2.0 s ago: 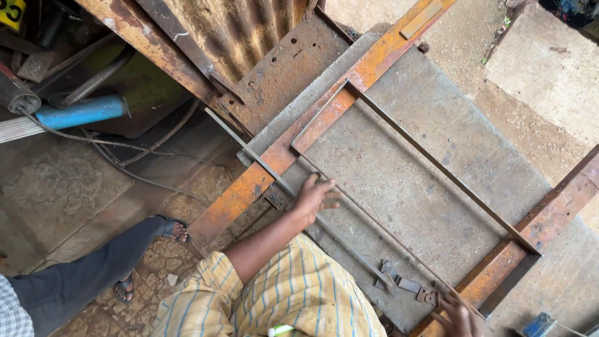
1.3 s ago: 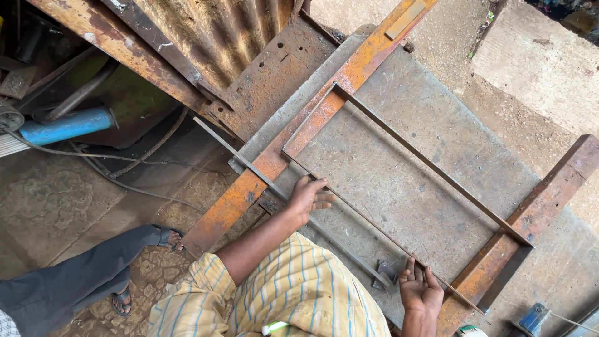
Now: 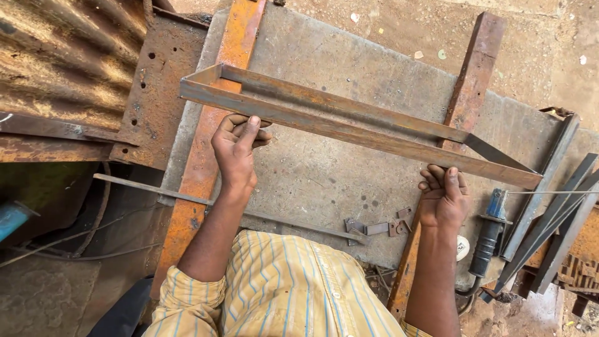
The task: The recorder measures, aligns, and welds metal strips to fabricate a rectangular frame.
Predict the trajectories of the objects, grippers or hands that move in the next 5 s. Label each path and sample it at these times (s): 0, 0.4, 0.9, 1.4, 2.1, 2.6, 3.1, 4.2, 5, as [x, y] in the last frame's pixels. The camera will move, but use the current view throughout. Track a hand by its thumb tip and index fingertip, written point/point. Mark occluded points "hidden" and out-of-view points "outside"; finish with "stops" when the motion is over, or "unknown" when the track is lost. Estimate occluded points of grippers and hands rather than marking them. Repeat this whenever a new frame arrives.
rusty rectangular metal frame: [351, 126] [355, 128] [354, 129] [344, 158] [328, 144] stops
left hand: [255, 118]/[254, 119] [257, 119]/[257, 121] [257, 119]/[262, 113] [273, 95]/[272, 89] [319, 190]/[302, 166] [319, 193]/[307, 170] [408, 262]/[404, 237] [212, 84]/[217, 77] [253, 94]/[256, 93]
right hand: [454, 170]/[447, 169] [457, 170]/[449, 169] [458, 169]/[468, 154] [451, 161]/[457, 140] [447, 158]/[442, 144] [455, 267]/[460, 233] [442, 246]/[451, 230] [450, 244]/[448, 229] [443, 249]/[438, 233]

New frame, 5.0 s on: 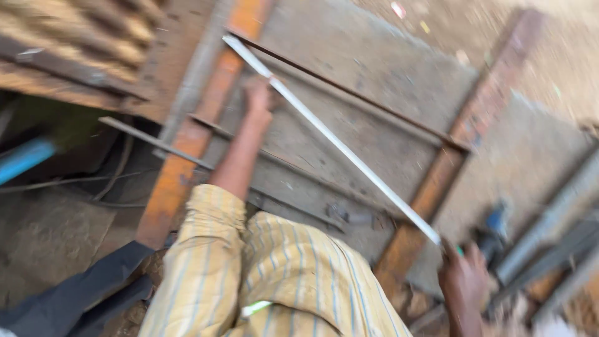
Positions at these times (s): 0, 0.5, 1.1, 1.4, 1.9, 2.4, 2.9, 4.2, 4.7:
rusty rectangular metal frame: [326, 131] [326, 131] [326, 131] [326, 131] [326, 131] [326, 131] [326, 131] [331, 139] [336, 77]
white and green tape measure: [454, 251] [449, 254] [450, 248] [481, 235] [521, 173] [490, 164] [483, 162] [372, 168] [372, 168]
left hand: [270, 76]/[273, 75] [265, 76]/[268, 76] [267, 80]/[272, 79] [251, 97]/[253, 96] [257, 111]/[263, 112] [223, 110]/[225, 112] [223, 111]/[228, 114] [262, 184]/[274, 186] [231, 69]/[268, 57]
right hand: [447, 258]/[444, 240] [443, 259]/[433, 243] [445, 252]/[436, 239] [477, 244]/[467, 227] [508, 172]/[500, 160] [490, 173]/[471, 162] [481, 173]/[463, 160] [318, 185]/[323, 175] [408, 96]/[420, 87]

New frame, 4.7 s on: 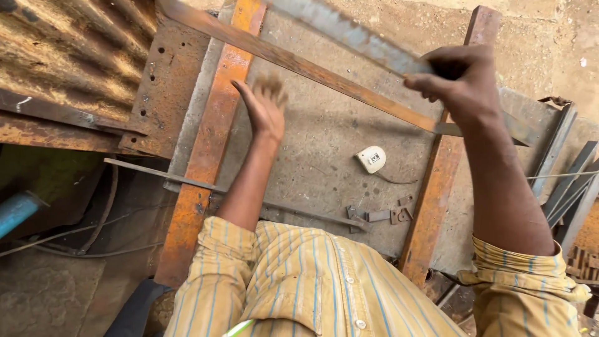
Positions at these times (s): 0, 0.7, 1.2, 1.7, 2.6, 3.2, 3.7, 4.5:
rusty rectangular metal frame: [351, 66] [360, 54] [347, 52] [304, 54] [344, 127] [339, 139] [330, 138] [336, 141]
white and green tape measure: [372, 159] [372, 159] [372, 159] [372, 159] [372, 159] [372, 159] [372, 159] [367, 175]
left hand: [235, 83]/[265, 72] [194, 21]/[256, 21] [174, 33]/[234, 22] [207, 47]/[210, 47] [326, 206]/[327, 205] [300, 181]/[292, 169] [314, 185]/[305, 169] [371, 195]/[366, 183]
right hand: [407, 81]/[415, 74] [472, 76]/[459, 72] [449, 79]/[438, 78] [402, 91]/[412, 87] [348, 181]/[359, 177] [341, 186]/[348, 182] [466, 53]/[455, 40] [361, 177]/[364, 160]

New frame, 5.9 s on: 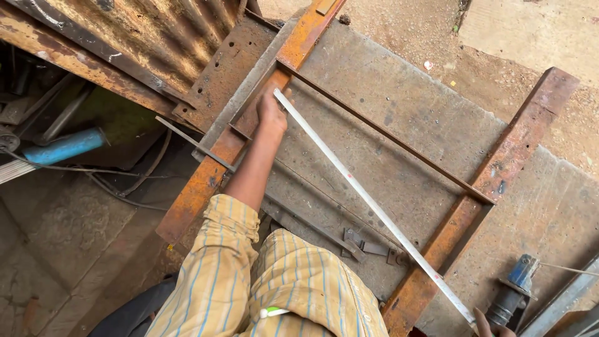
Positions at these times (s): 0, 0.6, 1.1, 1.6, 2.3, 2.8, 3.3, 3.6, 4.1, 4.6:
white and green tape measure: [480, 331] [472, 308] [457, 303] [459, 295] [457, 293] [462, 288] [464, 290] [463, 290] [537, 268] [549, 208]
left hand: [272, 84]/[278, 85] [305, 105]/[311, 101] [307, 114]/[310, 114] [162, 100]/[149, 103] [395, 125]/[410, 134] [320, 94]/[308, 84] [321, 120]/[312, 117] [319, 120]/[322, 117] [297, 124]/[300, 122] [287, 135]/[284, 132]
right hand: [464, 316]/[467, 300] [461, 313]/[459, 296] [453, 311]/[448, 290] [456, 305]/[448, 281] [447, 297]/[447, 279] [458, 299]/[451, 278] [466, 300]/[454, 277] [465, 303]/[453, 280] [526, 279]/[517, 259] [538, 219]/[524, 203]

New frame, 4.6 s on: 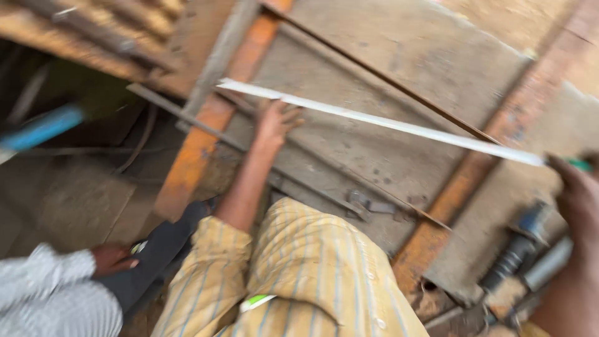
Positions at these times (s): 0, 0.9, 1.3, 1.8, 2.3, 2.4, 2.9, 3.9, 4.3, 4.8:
white and green tape measure: [575, 165] [527, 173] [514, 186] [484, 243] [454, 272] [438, 270] [425, 267] outside [416, 321] [419, 314]
thin grey metal strip: [243, 149] [243, 149] [243, 149] [246, 150] [317, 171] [331, 153] [370, 138] [367, 140] [351, 128] [352, 129]
left hand: [282, 97]/[279, 93] [256, 87]/[261, 89] [275, 92]/[284, 95] [282, 182]/[289, 166] [314, 177]/[324, 169] [347, 168]/[354, 160] [389, 157]/[391, 149] [273, 74]/[267, 63] [238, 68]/[236, 66] [242, 65]/[242, 60]
right hand: [560, 176]/[546, 160] [528, 184]/[507, 170] [511, 197]/[515, 172] [477, 247]/[494, 226] [473, 270]/[463, 258] [457, 268]/[450, 257] [428, 263]/[438, 257] outside [414, 320]/[423, 313] [414, 313]/[427, 306]

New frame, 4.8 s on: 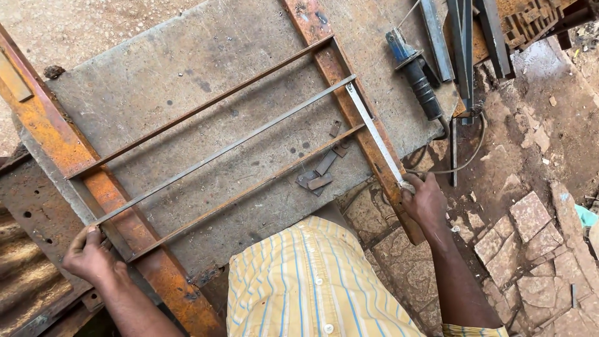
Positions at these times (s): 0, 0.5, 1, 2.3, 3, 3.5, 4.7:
white and green tape measure: [409, 188] [409, 188] [399, 143] [291, 189] [178, 260] [168, 262] [213, 279]
left hand: [95, 229]/[89, 226] [134, 186]/[120, 183] [234, 147]/[228, 140] [176, 167]/[190, 168] [115, 235]/[102, 227] [118, 215]/[114, 209] [108, 214]/[81, 203]
right hand: [407, 192]/[407, 177] [407, 193]/[406, 178] [398, 150]/[395, 134] [295, 197]/[282, 182] [168, 258]/[167, 250] [157, 263]/[157, 250] [207, 282]/[191, 263]

